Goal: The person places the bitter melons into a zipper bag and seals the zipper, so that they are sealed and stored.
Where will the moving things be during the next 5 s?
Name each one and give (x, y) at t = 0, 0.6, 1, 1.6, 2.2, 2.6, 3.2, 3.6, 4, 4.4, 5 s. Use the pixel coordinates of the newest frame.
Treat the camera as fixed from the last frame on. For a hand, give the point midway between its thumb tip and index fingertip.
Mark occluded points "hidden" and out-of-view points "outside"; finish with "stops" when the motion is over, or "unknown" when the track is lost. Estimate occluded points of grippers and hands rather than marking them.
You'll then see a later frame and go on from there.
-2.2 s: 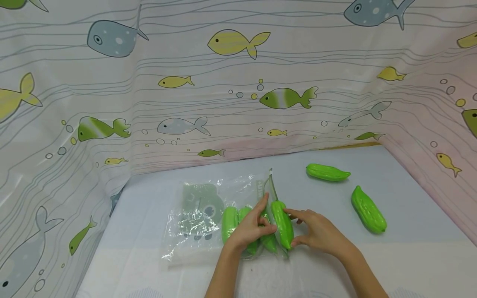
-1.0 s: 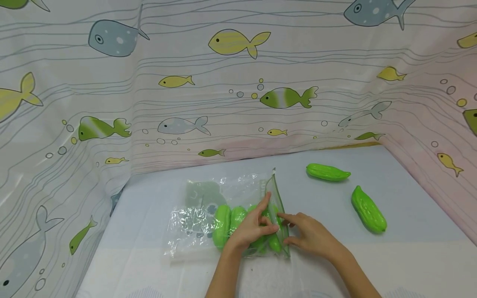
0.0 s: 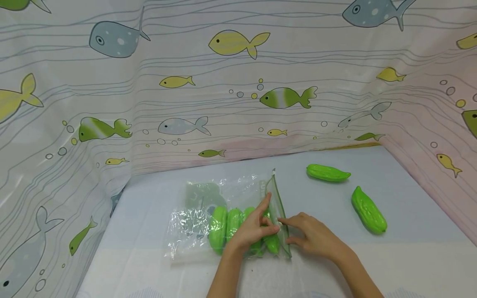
right hand: (279, 234) (280, 231) (288, 225) (296, 223) (305, 220) (309, 219) (328, 211) (330, 211) (335, 210) (337, 211) (344, 210)

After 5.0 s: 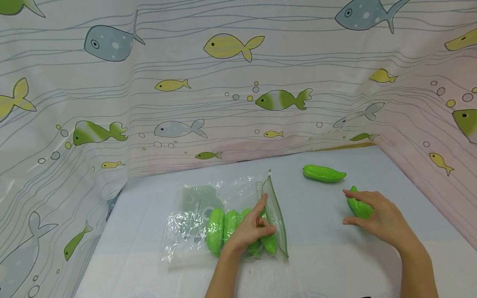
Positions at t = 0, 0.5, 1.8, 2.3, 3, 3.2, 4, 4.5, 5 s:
right hand: (340, 209) (344, 210) (350, 209) (352, 209) stops

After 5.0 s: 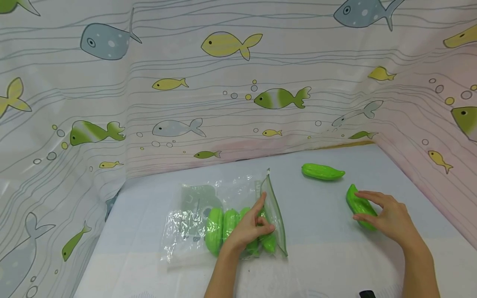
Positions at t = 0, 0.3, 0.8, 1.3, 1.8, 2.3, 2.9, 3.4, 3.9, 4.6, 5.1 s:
green bitter melon: (362, 208) (362, 208) (362, 208) (363, 208) (361, 207) (358, 205) (351, 201) (345, 201) (337, 201) (318, 204) (311, 207)
right hand: (353, 208) (354, 207) (355, 206) (359, 207) (357, 208) (354, 207) (346, 203) (341, 202) (334, 202) (314, 205) (307, 208)

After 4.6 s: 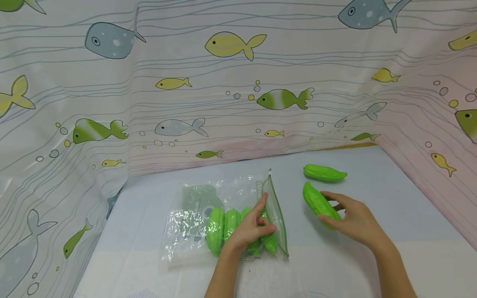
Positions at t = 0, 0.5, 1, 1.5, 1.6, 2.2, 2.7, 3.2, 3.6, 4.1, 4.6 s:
green bitter melon: (320, 205) (313, 208) (309, 208) (302, 210) (302, 210) (302, 210) (301, 210) (299, 211) (295, 215) (288, 221) (284, 223)
right hand: (316, 207) (309, 209) (305, 210) (298, 213) (298, 213) (298, 214) (297, 214) (295, 215) (290, 217) (284, 222) (283, 226)

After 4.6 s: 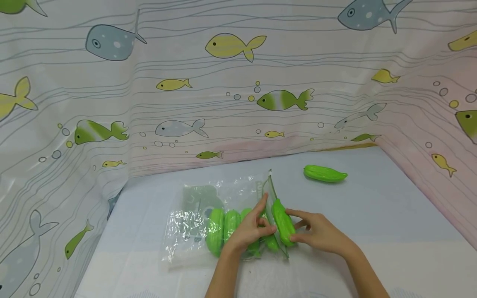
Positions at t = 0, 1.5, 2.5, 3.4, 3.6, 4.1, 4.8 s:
green bitter melon: (267, 232) (256, 231) (250, 230) stops
green bitter melon: (284, 223) (273, 228) (269, 233) stops
green bitter melon: (215, 230) (205, 234) (199, 234) stops
green bitter melon: (232, 231) (222, 232) (215, 233) stops
green bitter melon: (250, 231) (238, 229) (232, 230) stops
right hand: (283, 226) (277, 237) (277, 243) (281, 228) (282, 227) (283, 225) (285, 223)

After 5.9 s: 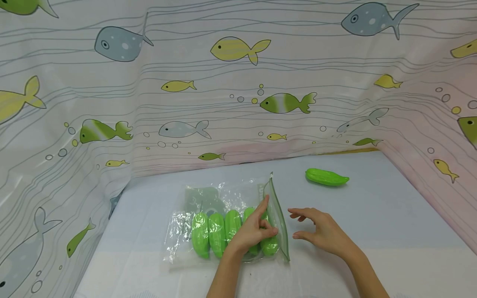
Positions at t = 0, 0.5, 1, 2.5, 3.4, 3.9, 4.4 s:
right hand: (287, 225) (287, 226) (287, 226) (303, 206) (312, 192) (313, 188) (318, 181)

